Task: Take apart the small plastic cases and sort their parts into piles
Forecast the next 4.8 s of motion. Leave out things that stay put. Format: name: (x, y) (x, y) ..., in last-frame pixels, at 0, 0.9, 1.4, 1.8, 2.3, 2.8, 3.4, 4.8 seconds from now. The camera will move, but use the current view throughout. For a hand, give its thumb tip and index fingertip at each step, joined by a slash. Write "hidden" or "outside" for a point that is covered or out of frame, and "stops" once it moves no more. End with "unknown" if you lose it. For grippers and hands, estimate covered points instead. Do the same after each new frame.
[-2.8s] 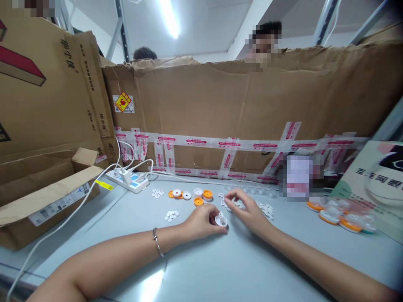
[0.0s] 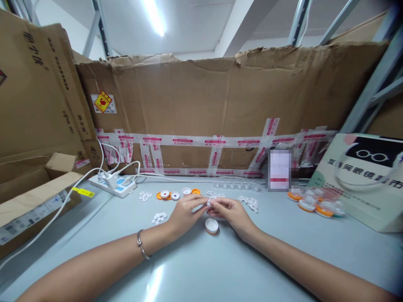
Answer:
left hand: (208, 206)/(213, 203) (207, 212)/(210, 209) (209, 216)/(216, 210) (203, 202)/(209, 200) (206, 201)/(208, 198) (209, 208)/(211, 202) (206, 208)/(210, 208) (206, 210)/(210, 205)
right hand: (211, 202)/(208, 205) (210, 207)/(206, 210) (213, 201)/(214, 205) (224, 193)/(223, 194) (214, 199)/(210, 201) (210, 204)/(208, 202) (211, 203)/(208, 207) (228, 189)/(227, 192)

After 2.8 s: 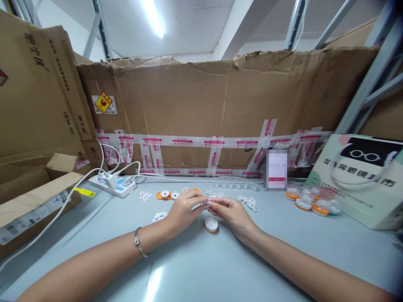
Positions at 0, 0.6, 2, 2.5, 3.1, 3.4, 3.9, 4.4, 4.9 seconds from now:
white round plastic cup: (212, 224) (212, 224) (212, 224) (212, 224) (212, 224) (212, 224) (211, 223) (211, 224) (214, 207)
left hand: (208, 206)/(210, 201) (205, 206)/(209, 207) (205, 208)/(209, 203) (205, 208)/(209, 202) (207, 212)/(210, 198) (205, 210)/(210, 202) (213, 230)/(209, 217) (215, 236)/(207, 224) (211, 222)/(204, 215)
right hand: (210, 203)/(208, 201) (211, 202)/(207, 206) (227, 189)/(226, 191) (222, 192)/(222, 195) (219, 196)/(220, 197) (244, 196)/(250, 199) (236, 198)/(240, 199) (210, 235)/(212, 225) (214, 213)/(211, 204)

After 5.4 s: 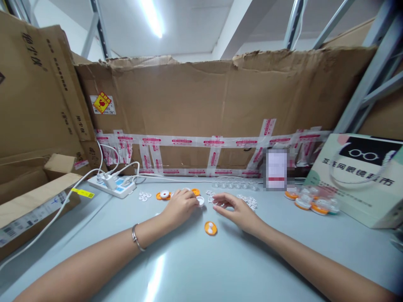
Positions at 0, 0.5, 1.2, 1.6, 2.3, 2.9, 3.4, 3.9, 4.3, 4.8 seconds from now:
left hand: (197, 204)/(198, 208) (194, 203)/(197, 205) (208, 227)/(204, 227) (204, 230)/(201, 228) (182, 211)/(184, 214) (161, 216)/(165, 214) (206, 221)/(208, 223) (208, 226)/(209, 227) (206, 227)/(206, 227) (205, 224)/(202, 228)
right hand: (214, 207)/(212, 199) (220, 239)/(207, 218) (208, 232)/(209, 224) (205, 233)/(211, 228) stops

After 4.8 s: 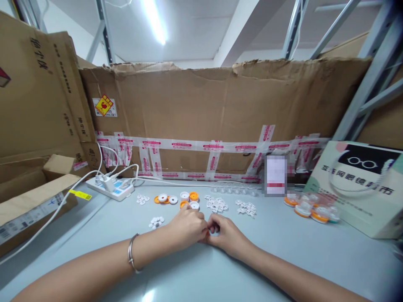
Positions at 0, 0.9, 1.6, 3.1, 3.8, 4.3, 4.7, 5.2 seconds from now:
orange round case base: hidden (203, 231) (203, 229) (203, 230) (203, 230) (205, 225) (185, 206) (167, 207)
left hand: (203, 230)/(200, 234) (159, 221)/(163, 219) (203, 228)/(199, 225) (161, 209)/(163, 212) (133, 216)/(133, 215) (196, 223)/(199, 222) (185, 205)/(184, 207) (161, 205)/(161, 212)
right hand: (205, 239)/(210, 234) (202, 240)/(208, 232) (202, 238)/(209, 232) (203, 237)/(207, 232) (205, 237)/(204, 229) (206, 231)/(205, 223) (207, 221)/(205, 209) (210, 215)/(207, 210)

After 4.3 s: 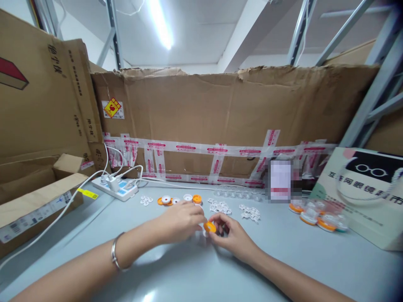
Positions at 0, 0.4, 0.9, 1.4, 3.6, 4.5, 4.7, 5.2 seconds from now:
orange round case base: (210, 227) (189, 208) (171, 208) stops
orange case with white insert: (297, 206) (297, 206) (297, 206) (297, 206) (292, 220) (217, 237) (214, 232) (213, 231)
clear plastic dome lid: hidden hidden hidden hidden (291, 214) (215, 229) (213, 225) (212, 223)
left hand: (200, 225)/(204, 224) (189, 207)/(188, 209) (165, 206)/(165, 213) (206, 233)/(211, 228) (152, 184)/(149, 184) (215, 247)/(208, 234) (215, 237)/(207, 230) (214, 236)/(207, 230)
right hand: (210, 234)/(209, 225) (211, 223)/(209, 212) (215, 217)/(211, 212) (218, 212)/(217, 215) (289, 210)/(289, 211) (217, 227)/(210, 223) (225, 228)/(215, 216) (218, 227)/(215, 219)

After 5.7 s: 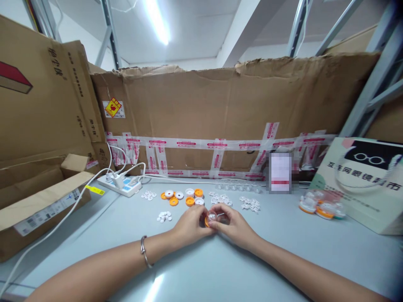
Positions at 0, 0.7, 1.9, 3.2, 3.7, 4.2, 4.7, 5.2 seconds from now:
clear plastic dome lid: (212, 216) (212, 217) (213, 219) (211, 218) (212, 217) (214, 182) (211, 186) hidden
right hand: (210, 223)/(210, 215) (210, 225)/(207, 211) (215, 222)/(208, 211) (206, 231)/(207, 214) (210, 225)/(210, 219) (217, 183)/(217, 179) (209, 185)/(207, 181) (212, 186)/(210, 185)

